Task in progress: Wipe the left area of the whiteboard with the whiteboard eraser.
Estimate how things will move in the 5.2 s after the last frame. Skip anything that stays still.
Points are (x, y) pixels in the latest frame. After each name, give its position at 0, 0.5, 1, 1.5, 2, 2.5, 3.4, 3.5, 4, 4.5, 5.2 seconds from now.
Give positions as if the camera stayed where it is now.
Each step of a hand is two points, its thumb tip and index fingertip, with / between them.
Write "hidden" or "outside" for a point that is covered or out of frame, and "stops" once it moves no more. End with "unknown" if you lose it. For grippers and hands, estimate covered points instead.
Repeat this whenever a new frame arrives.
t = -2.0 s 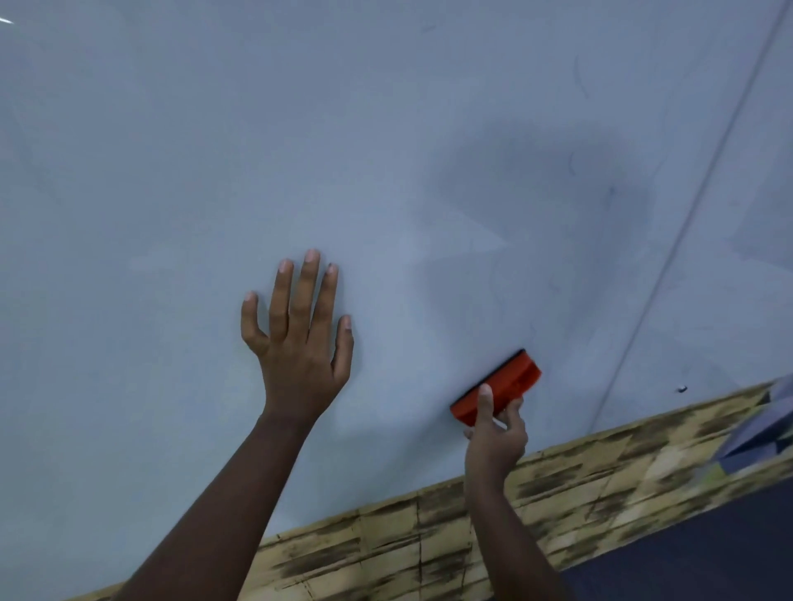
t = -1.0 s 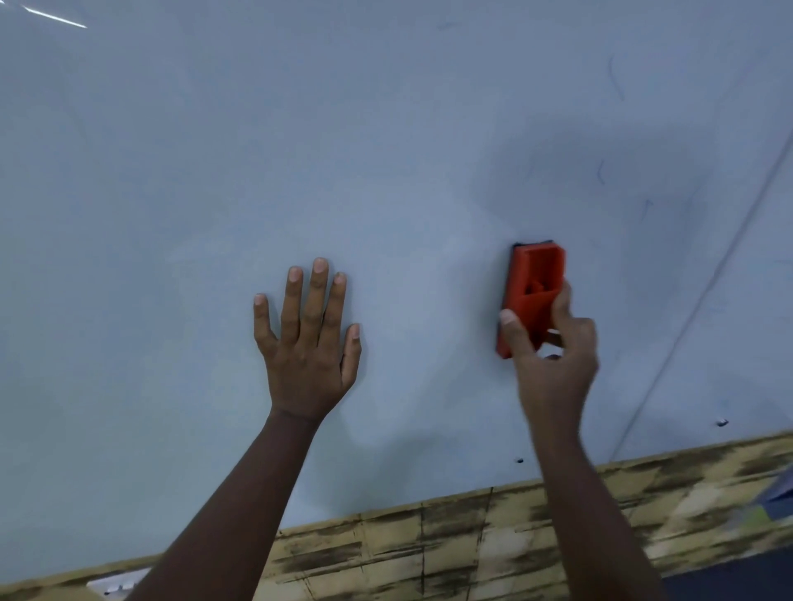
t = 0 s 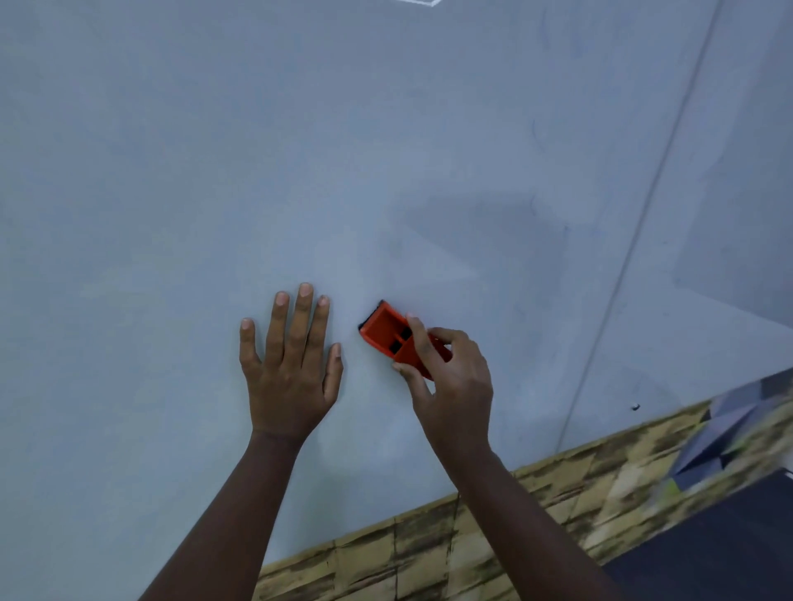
red whiteboard eraser: (405, 342) (511, 197) (478, 185) (508, 153) (537, 15) outside outside outside outside outside outside
left hand: (324, 342)/(304, 297) (320, 224)/(303, 162) (312, 128)/(281, 39) (314, 131)/(282, 42) (310, 68)/outside outside outside outside outside outside outside
right hand: (402, 362)/(420, 318) (492, 224)/(524, 175) (475, 211)/(496, 156) (489, 195)/(513, 139) (529, 48)/outside (476, 22)/outside (460, 11)/outside outside outside outside outside

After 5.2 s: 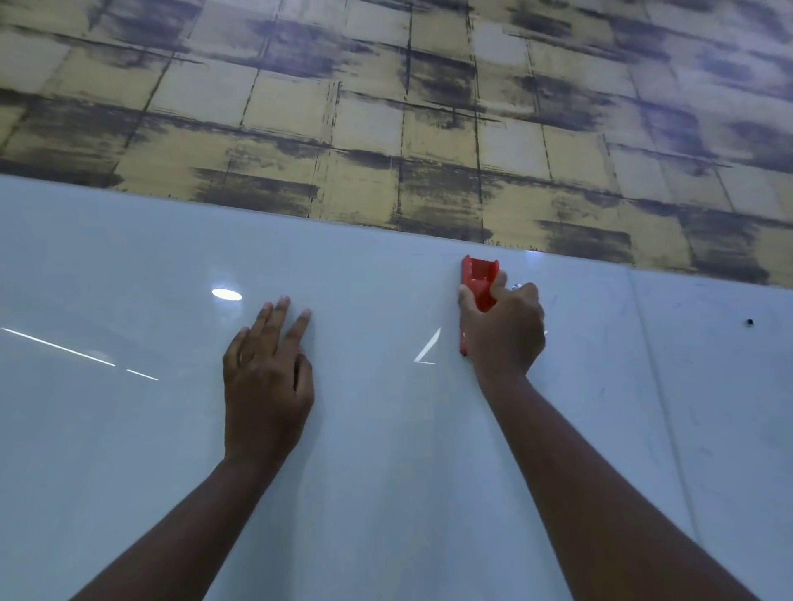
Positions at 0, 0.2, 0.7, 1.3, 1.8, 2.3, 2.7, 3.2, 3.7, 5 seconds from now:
red whiteboard eraser: (480, 302) (386, 332) (501, 293) (569, 289) (364, 251) (576, 274) (628, 310) (558, 374) (639, 418) (554, 539)
left hand: (290, 356)/(296, 313) (278, 352)/(275, 312) (395, 335)/(392, 299) (421, 334)/(415, 291) (424, 330)/(412, 292) (422, 334)/(414, 292) (422, 347)/(412, 302) (435, 381)/(415, 332) (432, 423)/(418, 368) (437, 523)/(417, 458)
right hand: (469, 284)/(506, 272) (380, 337)/(408, 298) (487, 282)/(529, 263) (560, 293)/(572, 265) (366, 260)/(356, 217) (575, 282)/(586, 250) (616, 304)/(639, 290) (552, 397)/(555, 347) (618, 416)/(645, 389) (548, 566)/(568, 502)

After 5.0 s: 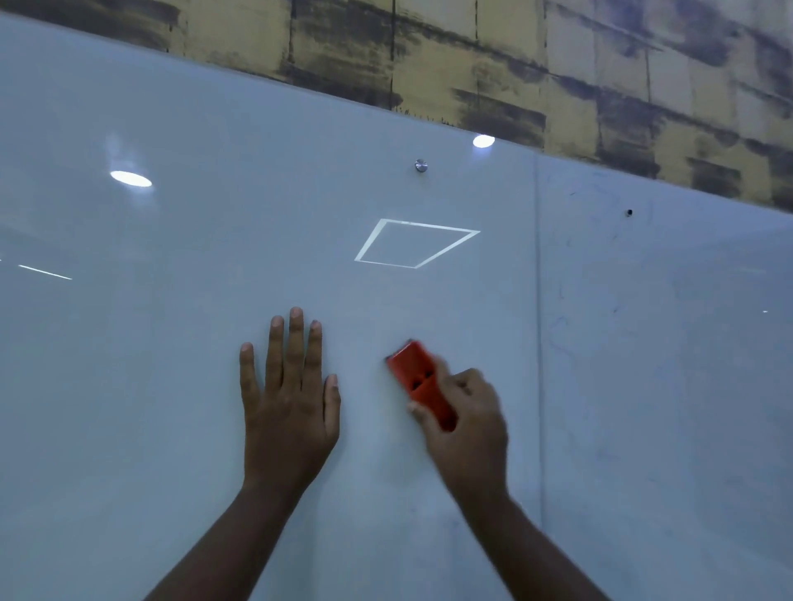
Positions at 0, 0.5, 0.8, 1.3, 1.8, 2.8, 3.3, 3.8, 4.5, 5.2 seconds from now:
red whiteboard eraser: (423, 385) (512, 394) (532, 432) (381, 551) (545, 518) (520, 563) (483, 590) outside outside outside
left hand: (322, 378)/(303, 324) (322, 398)/(303, 346) (326, 417)/(307, 365) (328, 433)/(305, 382) (330, 495)/(304, 444) (332, 590)/(306, 536) outside/(306, 558) outside/(306, 560) outside outside
right hand: (414, 405)/(439, 357) (502, 403)/(531, 368) (517, 432)/(553, 406) (379, 585)/(389, 518) (532, 519)/(570, 492) (505, 570)/(541, 533) outside/(502, 553) outside outside outside

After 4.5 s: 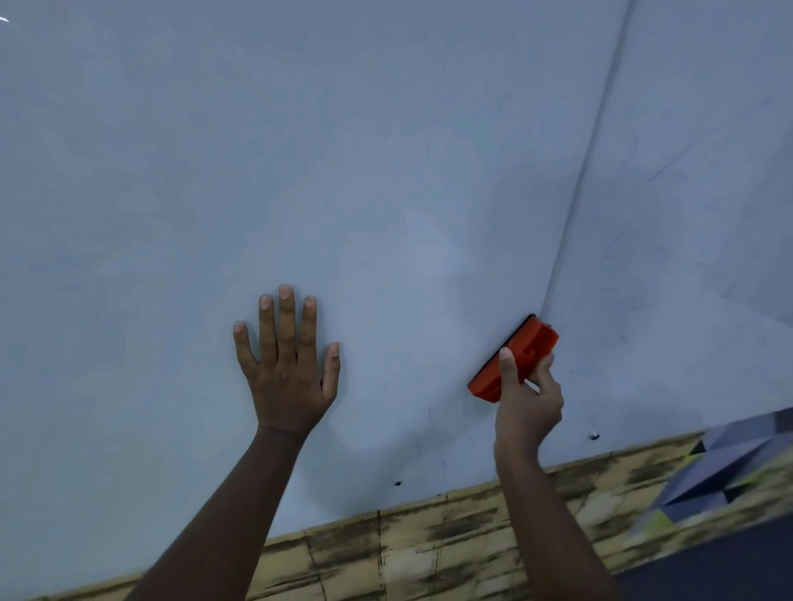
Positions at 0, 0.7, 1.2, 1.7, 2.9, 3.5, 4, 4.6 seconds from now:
red whiteboard eraser: (513, 358) (491, 394) (468, 452) (438, 484) (454, 479) (390, 508) (367, 408) (511, 354)
left hand: (325, 342)/(294, 300) (336, 366)/(303, 327) (343, 379)/(307, 342) (345, 388)/(310, 352) (325, 427)/(306, 386) (286, 456)/(277, 413) (295, 419)/(292, 376) (368, 368)/(374, 323)
right hand: (506, 351)/(542, 347) (489, 392)/(523, 387) (473, 434)/(473, 443) (443, 477)/(441, 486) (454, 470)/(455, 482) (394, 501)/(393, 514) (348, 432)/(383, 397) (497, 375)/(542, 325)

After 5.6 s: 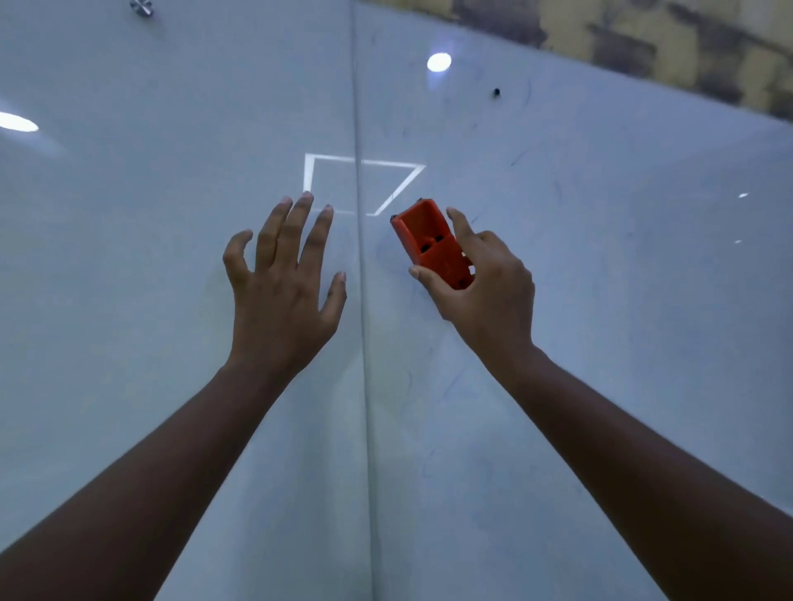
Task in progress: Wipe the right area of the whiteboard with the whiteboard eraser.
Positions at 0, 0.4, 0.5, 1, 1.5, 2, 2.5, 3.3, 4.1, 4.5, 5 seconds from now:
red whiteboard eraser: (432, 245) (428, 165) (429, 143) (446, 73) (393, 65) (445, 40) (424, 70) (398, 113) (403, 135) (479, 106) (404, 186)
left hand: (333, 270)/(313, 209) (332, 186)/(312, 126) (338, 158)/(320, 102) (344, 91)/(331, 41) (347, 93)/(334, 41) (347, 95)/(334, 43) (349, 95)/(333, 42) (349, 105)/(331, 50) (351, 115)/(327, 60) (346, 123)/(328, 67) (349, 140)/(326, 82)
right hand: (415, 266)/(459, 206) (417, 182)/(447, 123) (421, 161)/(450, 104) (439, 77)/(467, 30) (383, 73)/(410, 17) (429, 44)/(464, 1) (420, 89)/(436, 32) (392, 133)/(406, 80) (391, 155)/(407, 108) (467, 114)/(493, 74) (400, 216)/(408, 164)

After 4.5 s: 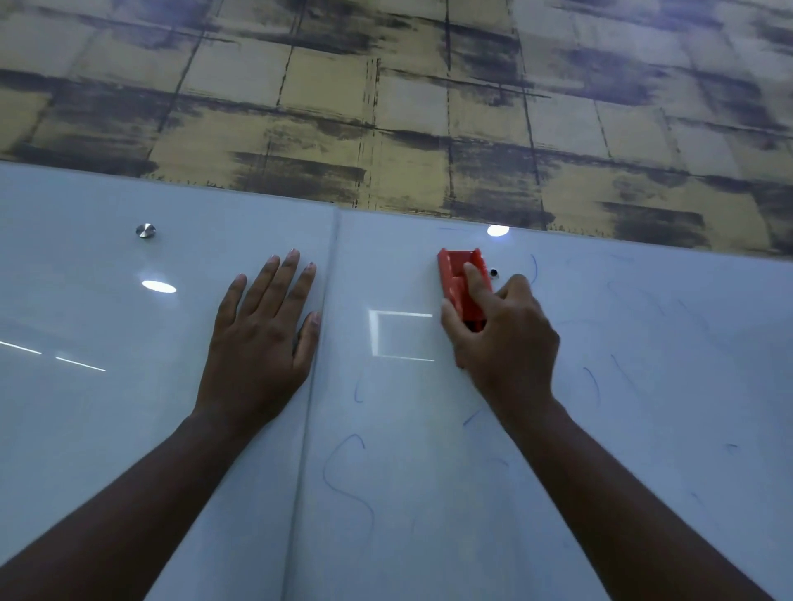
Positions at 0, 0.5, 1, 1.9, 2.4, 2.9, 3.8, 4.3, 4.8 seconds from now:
red whiteboard eraser: (466, 291) (361, 385) (501, 362) (474, 403) (371, 540) (491, 473) outside outside outside
left hand: (306, 315)/(300, 264) (307, 332)/(296, 277) (298, 352)/(287, 296) (290, 402)/(278, 341) (285, 431)/(274, 367) (268, 488)/(261, 418) (253, 575)/(242, 495) outside/(235, 525) outside/(217, 592)
right hand: (449, 300)/(480, 260) (354, 421)/(368, 358) (490, 380)/(540, 324) (474, 432)/(494, 368) (382, 577)/(386, 489) (498, 507)/(519, 436) outside/(464, 573) outside outside

